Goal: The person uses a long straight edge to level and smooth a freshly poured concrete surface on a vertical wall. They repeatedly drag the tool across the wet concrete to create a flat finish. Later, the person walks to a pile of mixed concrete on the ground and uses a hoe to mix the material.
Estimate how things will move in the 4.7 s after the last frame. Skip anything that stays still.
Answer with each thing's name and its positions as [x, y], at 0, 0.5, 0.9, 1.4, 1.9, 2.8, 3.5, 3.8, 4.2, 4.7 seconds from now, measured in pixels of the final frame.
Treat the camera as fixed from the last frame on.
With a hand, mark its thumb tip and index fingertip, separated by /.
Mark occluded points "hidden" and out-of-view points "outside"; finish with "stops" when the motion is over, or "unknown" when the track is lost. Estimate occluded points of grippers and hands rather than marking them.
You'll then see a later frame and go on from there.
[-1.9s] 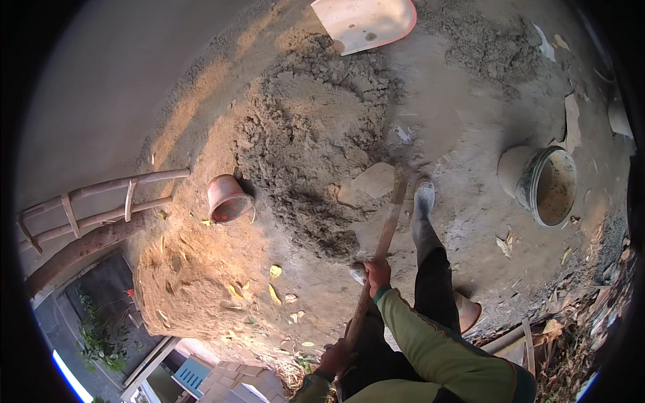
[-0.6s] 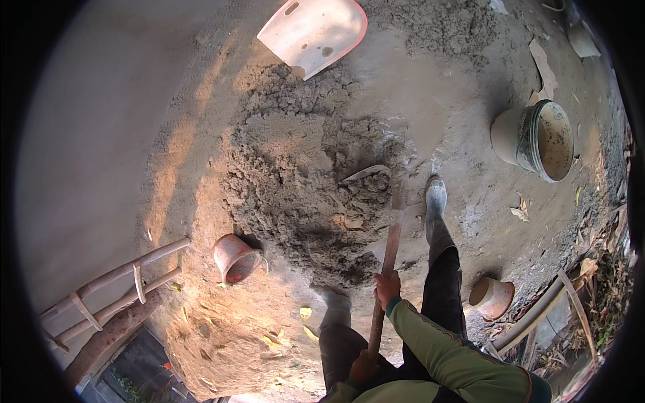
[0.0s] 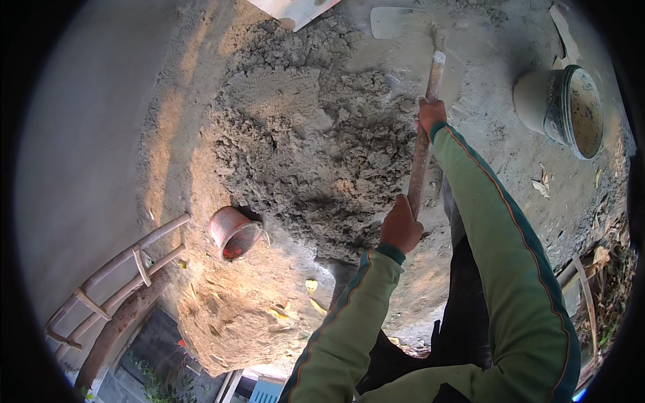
wooden-handled hoe: [421, 146] [377, 236] [439, 161] [432, 161] [360, 267] [431, 213] [361, 276] [357, 259] [336, 300] [379, 274]
left hand: [416, 221]/[403, 205] [352, 342]/[342, 330] [398, 284]/[392, 267] [394, 277]/[386, 257] [315, 372]/[310, 361] [381, 313]/[378, 301] [400, 371]/[387, 355] [393, 326]/[385, 312] [405, 376]/[396, 365] [457, 361]/[451, 347]
right hand: [415, 99]/[420, 104] [365, 241]/[374, 240] [423, 166]/[425, 170] [414, 166]/[426, 170] [344, 271]/[345, 271] [414, 213]/[420, 211] [360, 284]/[364, 274] [340, 224]/[345, 224] [345, 309]/[347, 300] [400, 272]/[404, 268]

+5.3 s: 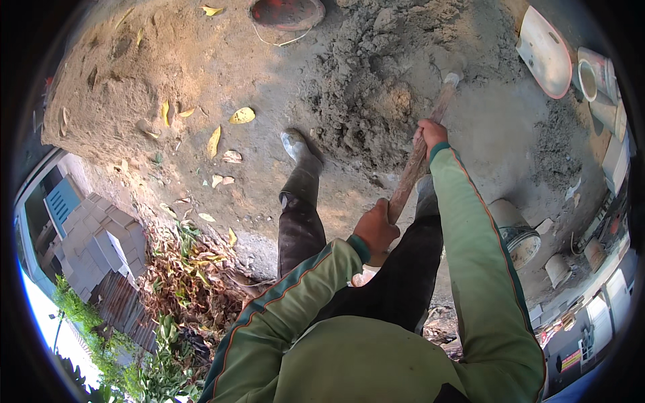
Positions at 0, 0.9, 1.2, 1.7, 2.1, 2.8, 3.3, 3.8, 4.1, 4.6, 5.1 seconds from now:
wooden-handled hoe: [418, 151] [462, 131] [456, 124] [456, 129] [458, 144] [395, 175] [453, 207] [392, 214] [392, 215] [246, 215] [247, 196]
small red bucket with wire handle: [287, 12] [287, 12] [275, 23] [257, 49] [253, 101] [247, 116] stops
left hand: [395, 228]/[387, 209] [274, 47]/[251, 45] [256, 32]/[246, 32] [218, 49]/[224, 45] [223, 125]/[222, 124] [353, 284]/[345, 271] [433, 252]/[433, 222] [396, 281]/[390, 240] [368, 336]/[364, 276] [219, 386]/[207, 327] [237, 287]/[230, 271]
right hand: [420, 120]/[420, 127] [449, 100]/[452, 101] [441, 95]/[446, 90] [441, 96]/[444, 94] [445, 102]/[449, 100] [380, 183]/[386, 184] [464, 181]/[461, 184] [389, 183]/[388, 184] [402, 176]/[399, 176] [280, 152]/[284, 153] [240, 180]/[243, 180]

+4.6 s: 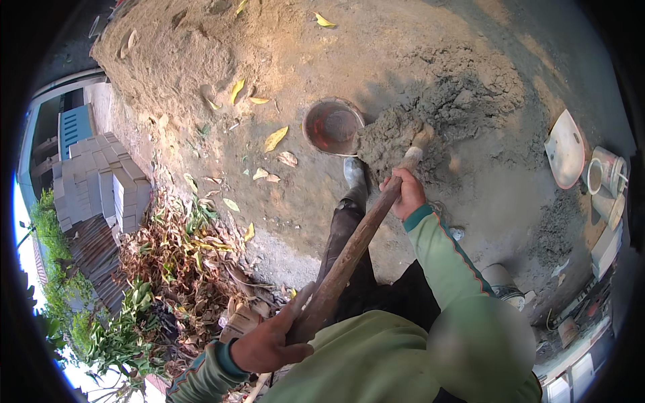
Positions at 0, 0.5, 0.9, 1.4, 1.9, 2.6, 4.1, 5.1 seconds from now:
wooden-handled hoe: [383, 205] [321, 193] [414, 220] [455, 214] [461, 244] [410, 213] [433, 237] [342, 211]
left hand: [315, 354]/[310, 292] [269, 273]/[267, 255] [327, 270]/[329, 255] [398, 233]/[404, 225] [405, 252]/[411, 246] [320, 231]/[330, 220] [338, 342]/[349, 290] [233, 260]/[235, 247]
right hand: [396, 169]/[395, 172] [325, 177]/[326, 178] [434, 205]/[432, 206] [445, 206]/[439, 207] [452, 236]/[445, 235] [388, 203]/[380, 205] [441, 211]/[439, 211] [368, 201]/[367, 199]

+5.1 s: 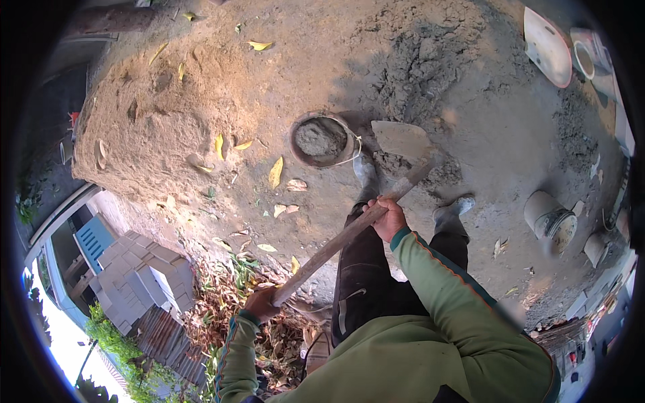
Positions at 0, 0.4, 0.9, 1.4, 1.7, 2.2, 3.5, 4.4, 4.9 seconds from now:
wooden-handled hoe: [361, 222] [465, 223] [412, 204] [429, 214] [377, 224] [345, 211] [443, 204] [352, 221] [489, 167]
left hand: [281, 308]/[279, 295] [440, 259]/[437, 243] [449, 249]/[443, 227] [408, 332]/[416, 294] [271, 344]/[272, 325] [261, 292]/[259, 277] [462, 267]/[450, 254] [257, 296]/[257, 293] [313, 326]/[299, 312]
right hand: [381, 201]/[379, 198] [488, 209]/[485, 209] [434, 190]/[431, 190] [457, 193]/[449, 195] [406, 193]/[403, 194] [369, 187]/[366, 186] [449, 193]/[447, 195] [388, 194]/[381, 193] [492, 186]/[491, 184]

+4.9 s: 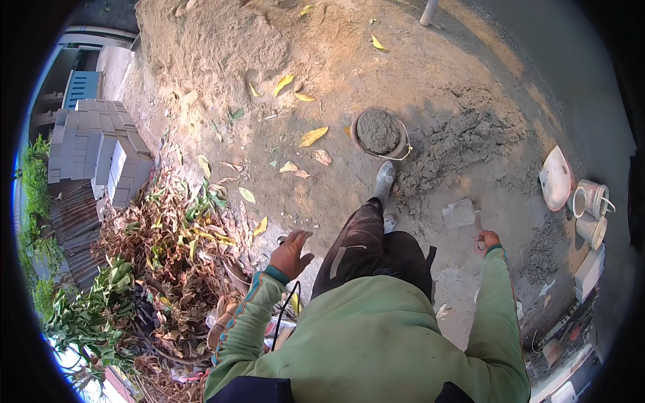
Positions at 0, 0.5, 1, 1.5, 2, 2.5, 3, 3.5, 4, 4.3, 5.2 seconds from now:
wooden-handled hoe: [478, 230] [491, 225] stops
small red bucket with wire handle: [379, 133] [379, 133] [379, 133] [379, 133] [379, 133] [379, 133] [380, 126] [396, 107] [395, 113] stops
left hand: [312, 259]/[309, 235] [280, 290]/[282, 282] [268, 278]/[267, 273] [218, 224]/[219, 220] [221, 233]/[222, 228] [219, 239]/[223, 237] [227, 202]/[231, 201] [226, 216]/[229, 212] [230, 211]/[231, 208] [234, 199]/[236, 198] [282, 129]/[282, 130]
right hand: [487, 230]/[486, 230] [516, 252]/[527, 254] [409, 243]/[412, 239] [384, 196]/[385, 192] [380, 197]/[379, 196] [410, 172]/[418, 183] [400, 130]/[397, 137] [405, 114]/[410, 120] [369, 179]/[372, 179] [359, 171]/[364, 172] [419, 43]/[420, 46]

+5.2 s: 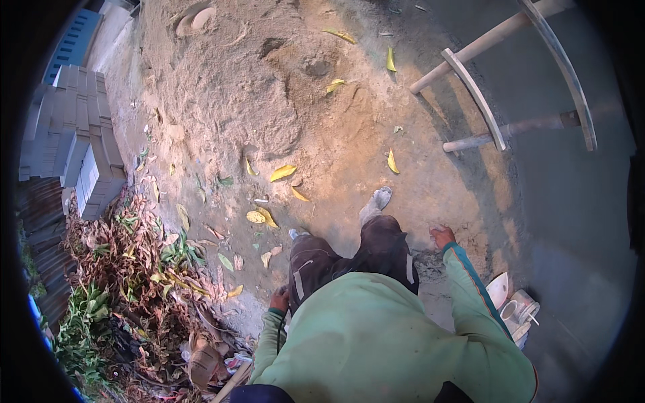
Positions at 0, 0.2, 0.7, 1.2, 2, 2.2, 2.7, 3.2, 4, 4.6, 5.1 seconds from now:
left hand: [289, 290]/[286, 283] [301, 263]/[298, 257] [323, 274]/[318, 273] [441, 273]/[432, 270] [340, 318]/[334, 317] [387, 309]/[387, 308] [352, 315]/[352, 313] [209, 329]/[208, 328] [316, 304]/[319, 302] [225, 315]/[227, 316] [271, 304]/[272, 301]
right hand: [432, 230]/[431, 229] [456, 223]/[454, 222] [480, 212]/[479, 214] [468, 98]/[465, 100] [417, 134]/[419, 135] [342, 125]/[341, 124] [299, 146]/[301, 143] [310, 198]/[313, 196] [244, 179]/[249, 175] [241, 177]/[246, 175] [179, 183]/[184, 181]

